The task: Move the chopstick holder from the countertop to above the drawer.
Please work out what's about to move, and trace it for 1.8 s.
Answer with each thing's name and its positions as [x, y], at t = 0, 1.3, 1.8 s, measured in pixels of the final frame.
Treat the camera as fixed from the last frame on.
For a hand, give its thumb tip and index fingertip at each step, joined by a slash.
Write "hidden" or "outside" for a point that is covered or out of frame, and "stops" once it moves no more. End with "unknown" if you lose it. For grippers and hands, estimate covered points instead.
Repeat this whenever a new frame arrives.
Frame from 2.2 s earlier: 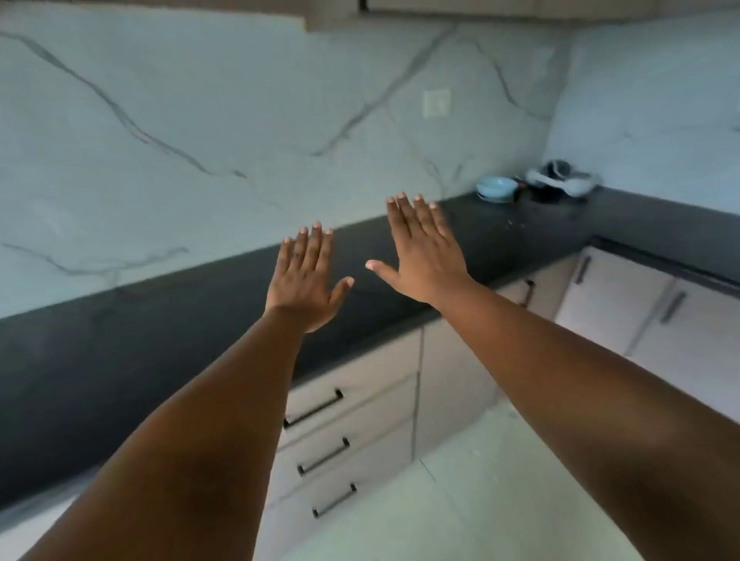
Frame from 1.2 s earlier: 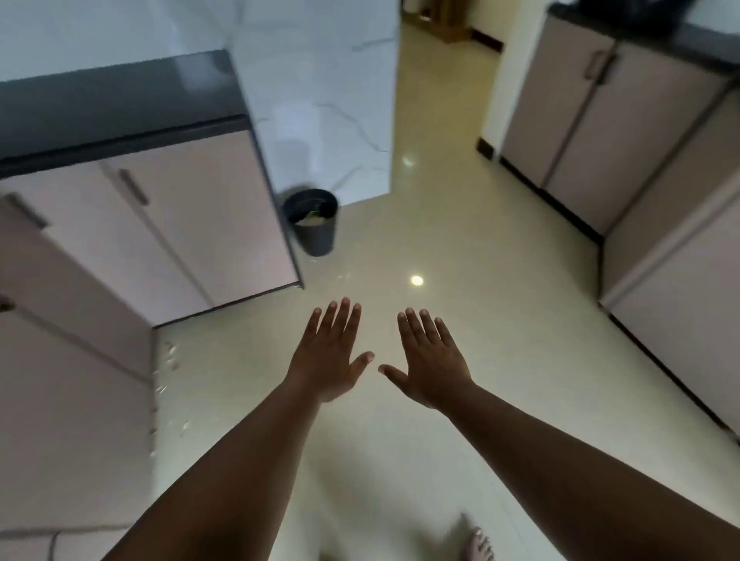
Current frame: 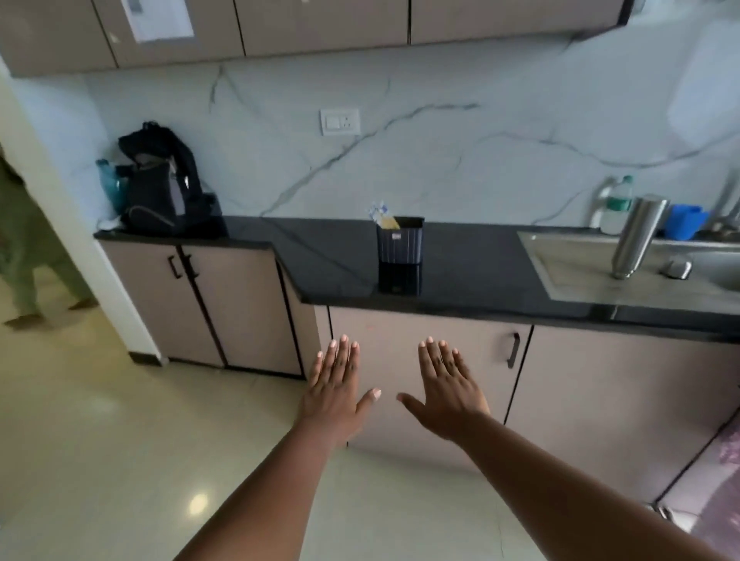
left hand: [376, 382]/[350, 338] [380, 238]/[358, 224] [357, 205]/[375, 223]
right hand: [399, 388]/[425, 339] [402, 235]/[421, 214] [424, 210]/[424, 227]

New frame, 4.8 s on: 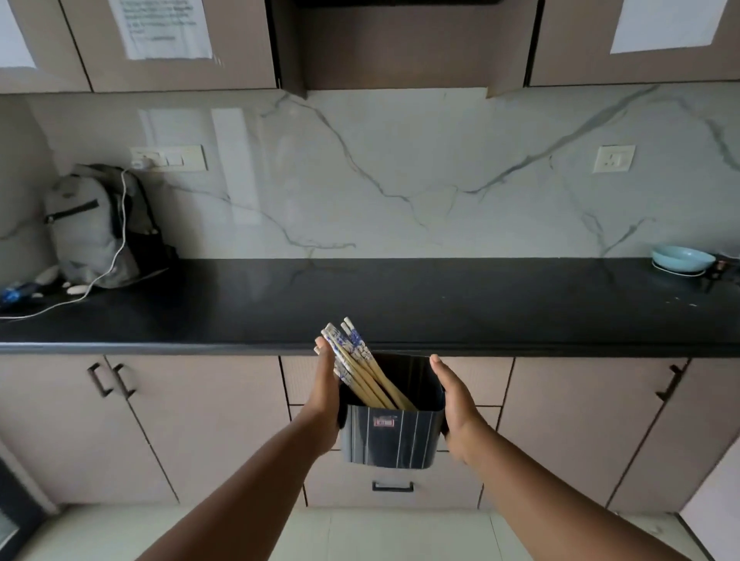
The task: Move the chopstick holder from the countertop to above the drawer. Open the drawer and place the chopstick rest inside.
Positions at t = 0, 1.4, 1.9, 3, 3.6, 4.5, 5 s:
dark ribbed chopstick holder: [392, 414] [395, 294] [394, 283] stops
kitchen drawer with black handle: [480, 382] [480, 382] [480, 382] [480, 382] [399, 344] [398, 432] [396, 419]
left hand: [325, 341]/[363, 353] [381, 264]/[380, 268] [377, 266]/[369, 264] [363, 327]/[345, 311] [363, 327]/[346, 311] [361, 327]/[344, 313] [362, 373]/[347, 364]
right hand: [428, 358]/[428, 369] [412, 262]/[414, 275] [428, 272]/[426, 288] [401, 405]/[389, 380] [391, 392]/[389, 391] [401, 502]/[394, 488] [435, 370]/[431, 378]

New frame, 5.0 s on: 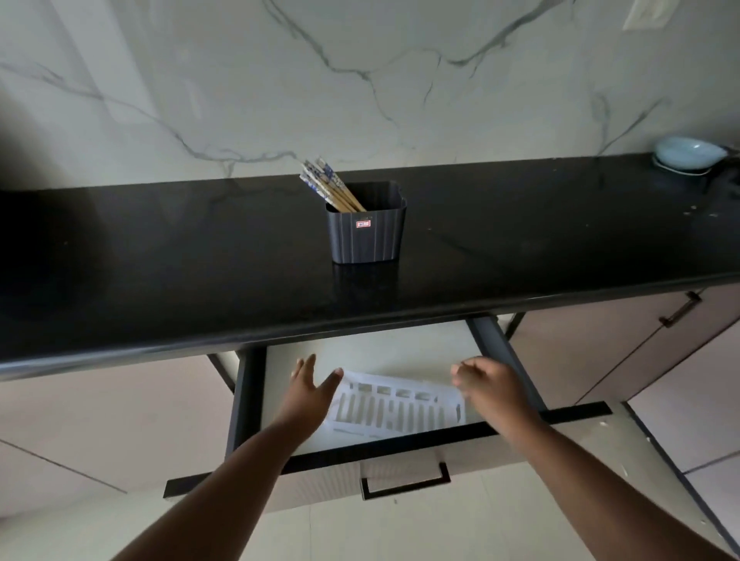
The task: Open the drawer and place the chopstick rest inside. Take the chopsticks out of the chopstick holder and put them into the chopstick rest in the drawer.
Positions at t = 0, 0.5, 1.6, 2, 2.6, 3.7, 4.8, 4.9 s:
white slotted chopstick tray: [395, 407] [399, 405] [395, 400] [385, 385] stops
pair of blue-patterned wooden chopsticks: hidden hidden hidden hidden hidden [344, 208] [328, 80] [318, 117]
left hand: [339, 371]/[314, 351] [332, 373]/[339, 391] [323, 373]/[322, 393] [326, 345]/[317, 365] [290, 162]/[310, 200] [305, 203]/[309, 216] [302, 201]/[281, 131] [299, 184]/[296, 112]
right hand: [452, 365]/[446, 377] [442, 399]/[447, 401] [460, 390]/[451, 392] [435, 353]/[442, 346] [413, 164]/[416, 194] [366, 219]/[361, 217] [333, 2]/[339, 15] [326, 50]/[332, 61]

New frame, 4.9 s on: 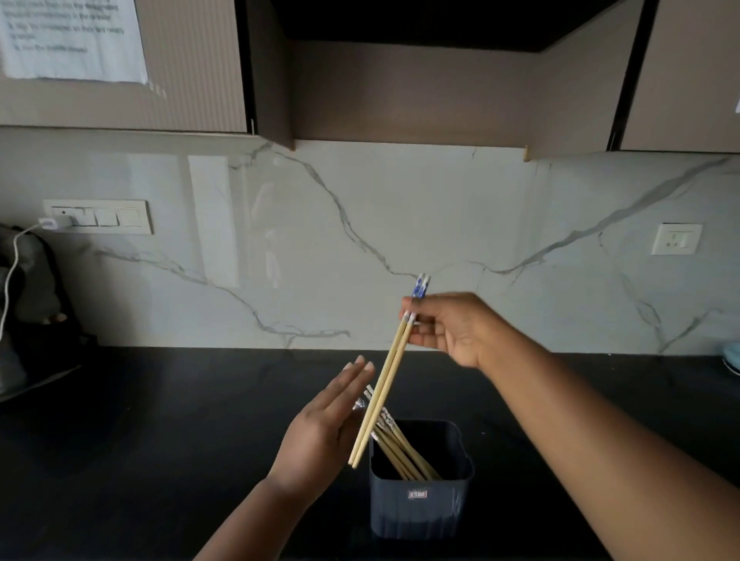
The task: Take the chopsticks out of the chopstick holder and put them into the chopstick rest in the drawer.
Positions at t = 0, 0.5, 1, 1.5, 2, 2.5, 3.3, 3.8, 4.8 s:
pair of blue-patterned wooden chopsticks: [390, 370] [386, 342] [389, 384] [409, 523] outside outside outside outside hidden
left hand: [361, 415]/[370, 358] [397, 343]/[411, 335] [387, 338]/[389, 338] [370, 399]/[378, 412] [357, 515]/[328, 474] stops
right hand: [399, 307]/[403, 313] [392, 337]/[389, 353] [384, 394]/[383, 394] [415, 539]/[418, 541] outside outside outside outside [389, 444]/[396, 442]

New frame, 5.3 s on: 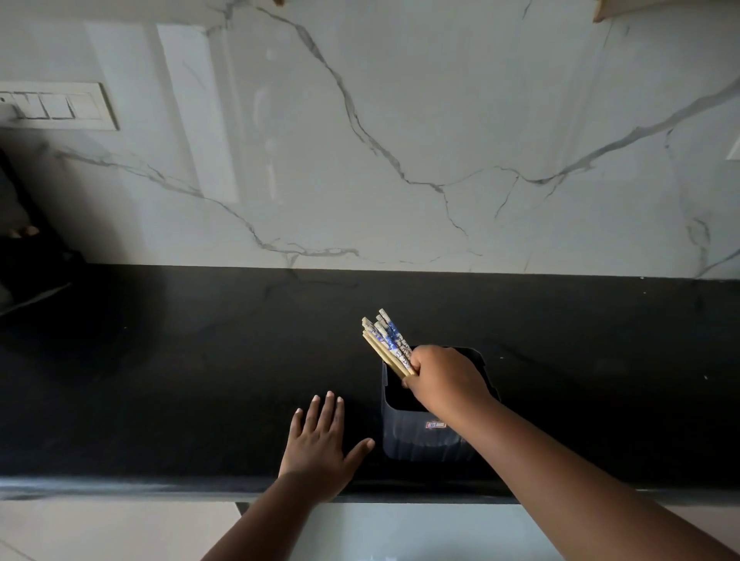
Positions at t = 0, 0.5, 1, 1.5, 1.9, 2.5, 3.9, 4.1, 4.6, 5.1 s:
pair of blue-patterned wooden chopsticks: [407, 370] [459, 285] [416, 325] [409, 294] [425, 335] [446, 359] [458, 365] [460, 391] outside outside
left hand: [366, 436]/[336, 393] [349, 370]/[329, 341] [417, 337]/[421, 337] [395, 304]/[402, 304] [414, 333]/[432, 327] [438, 351]/[456, 348] [448, 375]/[462, 382] [429, 407]/[434, 397] [369, 434]/[343, 386] [371, 439]/[339, 394]
right hand: [405, 373]/[421, 375] [450, 258]/[449, 256] [409, 282]/[410, 285] [439, 285]/[406, 270] [435, 331]/[403, 323] [445, 347]/[431, 339] [437, 340]/[434, 321] [434, 385]/[432, 369] outside outside

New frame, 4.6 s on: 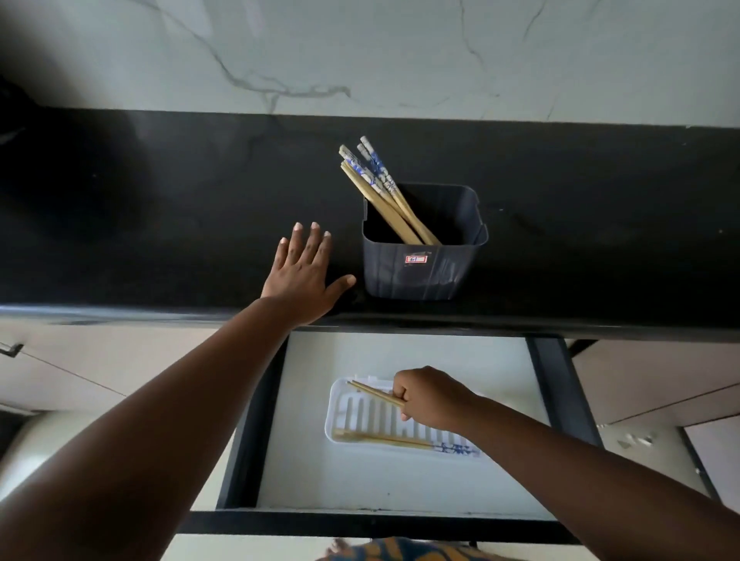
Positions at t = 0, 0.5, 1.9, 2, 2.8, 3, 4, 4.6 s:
pair of blue-patterned wooden chopsticks: [410, 405] [398, 424] [405, 426] [405, 426] hidden hidden hidden hidden
pair of blue-patterned wooden chopsticks: hidden hidden hidden hidden [398, 199] [396, 199] [452, 107] [392, 80]
left hand: [351, 275]/[326, 231] [352, 279]/[323, 241] [353, 280]/[323, 242] [353, 281]/[322, 242] [352, 280]/[322, 238] [352, 279]/[322, 237] [346, 251]/[316, 216] [386, 102]/[405, 66]
right hand: [408, 411]/[402, 405] [395, 435]/[382, 422] [403, 400]/[393, 402] [402, 403]/[394, 396] [384, 200]/[392, 181] [389, 202]/[393, 182] [447, 72]/[450, 55] [410, 24]/[408, 48]

